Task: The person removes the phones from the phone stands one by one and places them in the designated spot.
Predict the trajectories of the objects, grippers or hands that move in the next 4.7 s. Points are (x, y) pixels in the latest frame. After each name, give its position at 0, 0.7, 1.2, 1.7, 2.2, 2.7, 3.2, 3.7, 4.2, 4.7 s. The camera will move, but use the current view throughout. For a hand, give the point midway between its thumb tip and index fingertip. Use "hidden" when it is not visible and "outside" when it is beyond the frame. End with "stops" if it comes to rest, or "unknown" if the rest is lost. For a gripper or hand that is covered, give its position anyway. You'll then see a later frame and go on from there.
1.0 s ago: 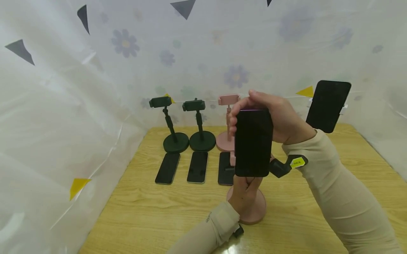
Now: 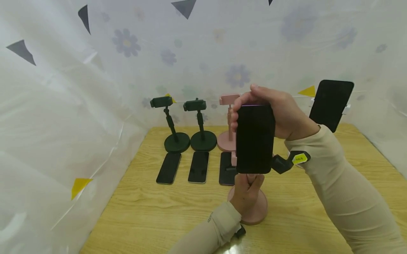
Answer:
left hand: (259, 179) (262, 176) (266, 172) (260, 179) (259, 181) stops
right hand: (246, 97) (248, 102) (247, 110) (246, 108) (245, 107) (243, 107) (242, 105) (242, 104) stops

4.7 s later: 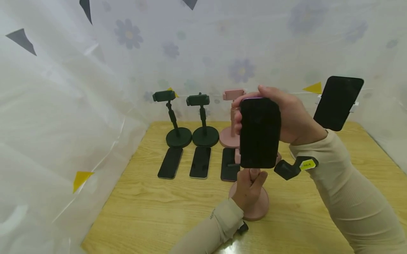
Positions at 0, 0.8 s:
left hand: (260, 177) (267, 169)

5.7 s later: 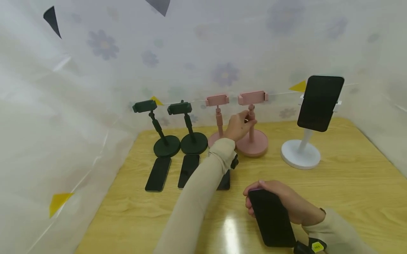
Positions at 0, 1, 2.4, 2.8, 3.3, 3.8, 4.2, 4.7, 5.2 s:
black phone with purple edge: (272, 217) (276, 222) (264, 180) (258, 175) (257, 175) (256, 174) stops
left hand: (258, 119) (258, 117) (213, 156) (212, 161) (213, 165) (211, 169) (211, 169) (218, 166) (238, 155)
right hand: (255, 188) (257, 193) (259, 160) (260, 154) (259, 160) (257, 159) (258, 157) (259, 156) (262, 167)

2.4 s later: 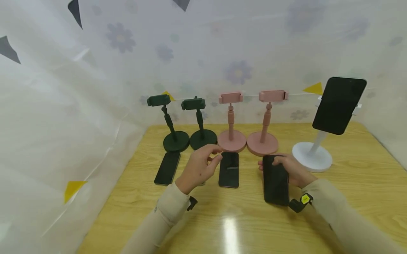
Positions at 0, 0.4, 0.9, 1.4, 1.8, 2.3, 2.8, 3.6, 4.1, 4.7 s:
black phone with purple edge: (276, 180) (269, 175) (268, 175) (267, 174) (267, 173) (267, 174) (273, 172) stops
left hand: (226, 154) (224, 158) (225, 163) (222, 166) (222, 166) (230, 164) (250, 154) (292, 141) (315, 138) (326, 136)
right hand: (270, 160) (271, 155) (270, 161) (267, 159) (268, 158) (270, 156) (274, 167) (297, 188) (307, 198) (307, 204)

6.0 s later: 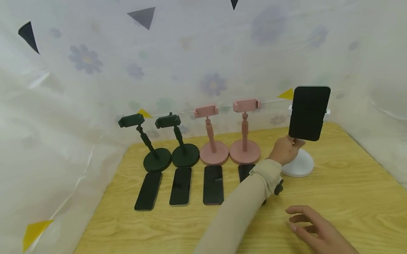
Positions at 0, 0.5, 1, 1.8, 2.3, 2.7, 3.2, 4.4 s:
black phone with light blue edge: (309, 113) (302, 102) (259, 105) (218, 151) (228, 172) (237, 180) stops
white phone stand: (298, 144) (292, 140) (258, 147) (223, 187) (230, 207) (237, 217) stops
left hand: (306, 141) (299, 137) (265, 142) (229, 181) (235, 196) (242, 206) (245, 204) (250, 190)
right hand: (291, 216) (291, 217) (288, 220) (278, 223) (272, 218) (270, 212) (267, 210) (270, 175)

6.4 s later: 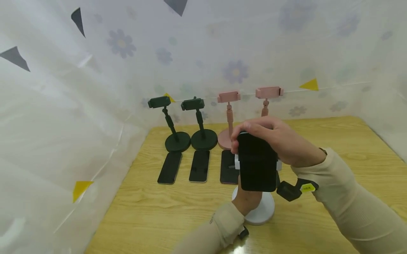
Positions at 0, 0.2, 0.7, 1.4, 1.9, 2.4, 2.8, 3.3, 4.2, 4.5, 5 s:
right hand: (240, 134) (241, 133) (243, 131) (243, 129) (243, 128) (243, 127) (242, 127) (243, 125) (242, 125) (242, 127) (243, 130)

